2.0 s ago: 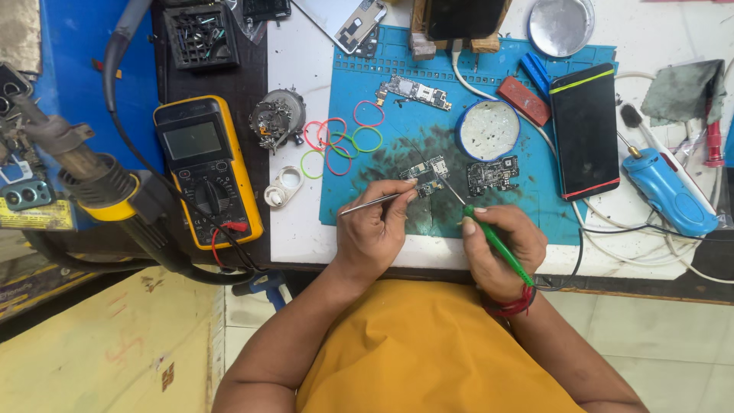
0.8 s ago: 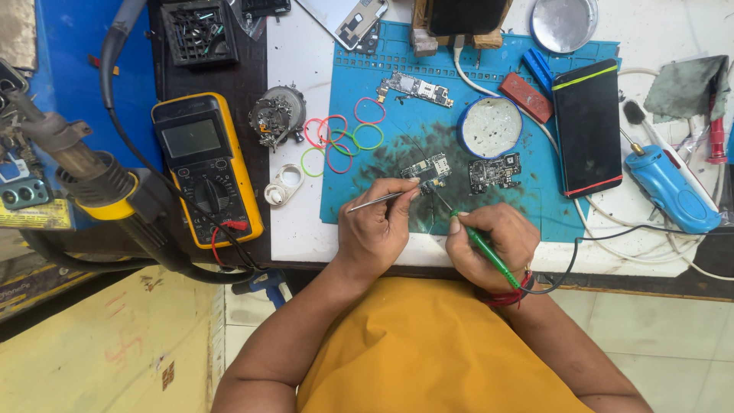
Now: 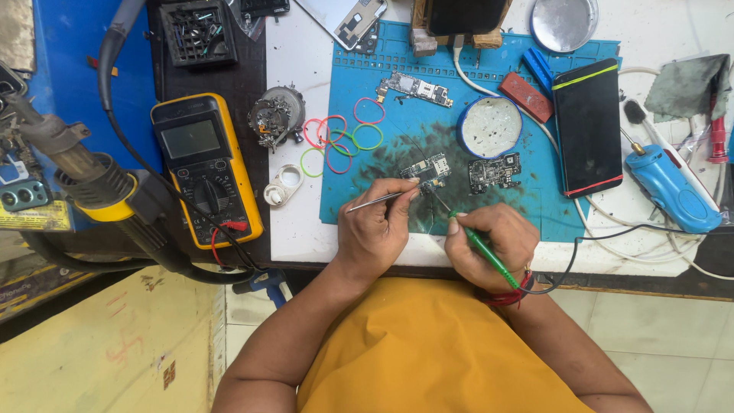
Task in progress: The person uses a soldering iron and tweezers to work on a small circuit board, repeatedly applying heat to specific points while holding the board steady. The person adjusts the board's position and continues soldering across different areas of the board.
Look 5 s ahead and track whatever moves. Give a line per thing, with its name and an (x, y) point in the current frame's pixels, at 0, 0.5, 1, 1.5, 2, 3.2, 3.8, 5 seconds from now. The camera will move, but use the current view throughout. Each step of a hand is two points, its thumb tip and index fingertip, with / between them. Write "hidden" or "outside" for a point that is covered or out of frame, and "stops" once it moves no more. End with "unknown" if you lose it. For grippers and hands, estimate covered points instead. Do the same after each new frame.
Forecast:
green soldering iron: (475, 237) (465, 233) (478, 224) (529, 217) (527, 212) (480, 220) (479, 235) (475, 232)
metal tweezers: (382, 200) (383, 199) (379, 199) (430, 174) (445, 171) (359, 201) (371, 204) (370, 205)
left hand: (414, 190)/(411, 185) (413, 191)/(411, 185) (414, 195)/(409, 181) (461, 162)/(465, 142) (472, 155)/(475, 141) (398, 192)/(396, 183) stops
right hand: (454, 219)/(467, 220) (445, 217)/(443, 203) (455, 212)/(460, 189) (516, 219)/(527, 181) (509, 215)/(519, 180) (462, 213)/(472, 178) (461, 215)/(471, 219) (458, 213)/(467, 217)

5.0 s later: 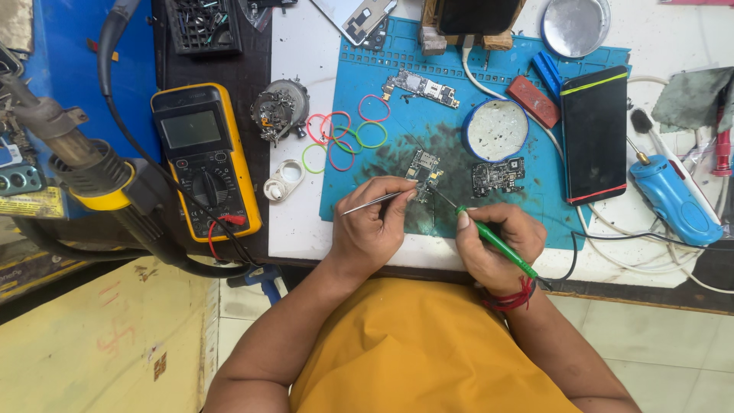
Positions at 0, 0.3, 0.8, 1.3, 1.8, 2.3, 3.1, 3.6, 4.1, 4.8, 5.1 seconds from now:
green soldering iron: (483, 232) (481, 233) (490, 227) (442, 195) (454, 192) (487, 232) stops
metal tweezers: (378, 201) (379, 202) (378, 199) (341, 190) (345, 193) (373, 195) stops
left hand: (410, 191)/(407, 185) (411, 191)/(407, 186) (409, 190)/(406, 185) (374, 186)/(371, 175) (384, 187)/(381, 177) (405, 187)/(403, 182) stops
right hand: (466, 212)/(475, 216) (463, 214)/(473, 217) (475, 205)/(478, 200) (437, 206)/(420, 173) (424, 200)/(435, 170) (469, 218)/(480, 216) (465, 217)/(476, 218) stops

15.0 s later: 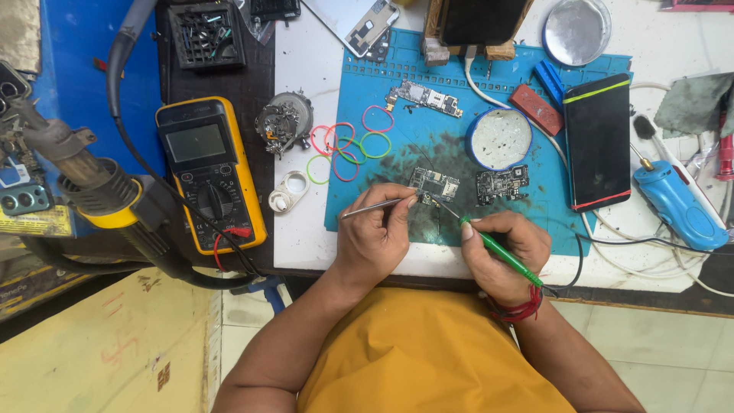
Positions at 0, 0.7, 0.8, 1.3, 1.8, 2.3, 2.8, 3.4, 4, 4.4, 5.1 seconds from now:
green soldering iron: (487, 241) (487, 240) (488, 241) (486, 239) (488, 241) (510, 280) (462, 222) (480, 221) (490, 233) stops
metal tweezers: (380, 205) (379, 204) (379, 204) (378, 204) (378, 204) (374, 207) (362, 206) (370, 201) (382, 203) stops
right hand: (468, 224)/(479, 226) (469, 224)/(479, 226) (470, 224)/(479, 228) (467, 223)/(477, 227) (470, 224)/(480, 227) (489, 256)/(499, 257) (457, 231)/(441, 204) (466, 225)/(488, 192) (464, 215)/(475, 215) stops

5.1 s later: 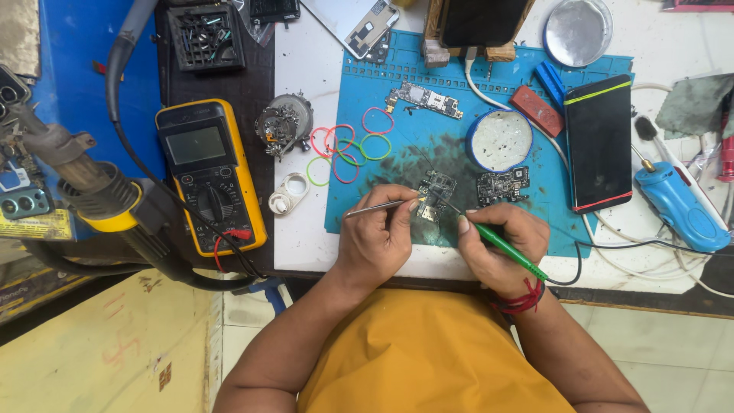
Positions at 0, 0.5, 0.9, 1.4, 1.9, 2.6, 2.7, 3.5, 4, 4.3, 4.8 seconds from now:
green soldering iron: (487, 234) (488, 234) (488, 234) (486, 238) (471, 225) (463, 208) (469, 209) (505, 233) (500, 232) stops
metal tweezers: (383, 206) (383, 206) (383, 206) (383, 206) (365, 207) (360, 209) (367, 208) (387, 212) stops
left hand: (411, 199)/(411, 197) (411, 200)/(411, 198) (410, 200)/(411, 198) (411, 200)/(410, 199) (401, 200)/(399, 193) (397, 201)/(392, 190) (401, 201)/(399, 193) (416, 204)/(414, 199) stops
right hand: (465, 217)/(473, 217) (464, 215)/(474, 217) (464, 217)/(473, 217) (464, 221)/(472, 221) (425, 231)/(449, 199) (454, 209)/(438, 184) (450, 208)/(445, 184) (484, 214)/(491, 214) stops

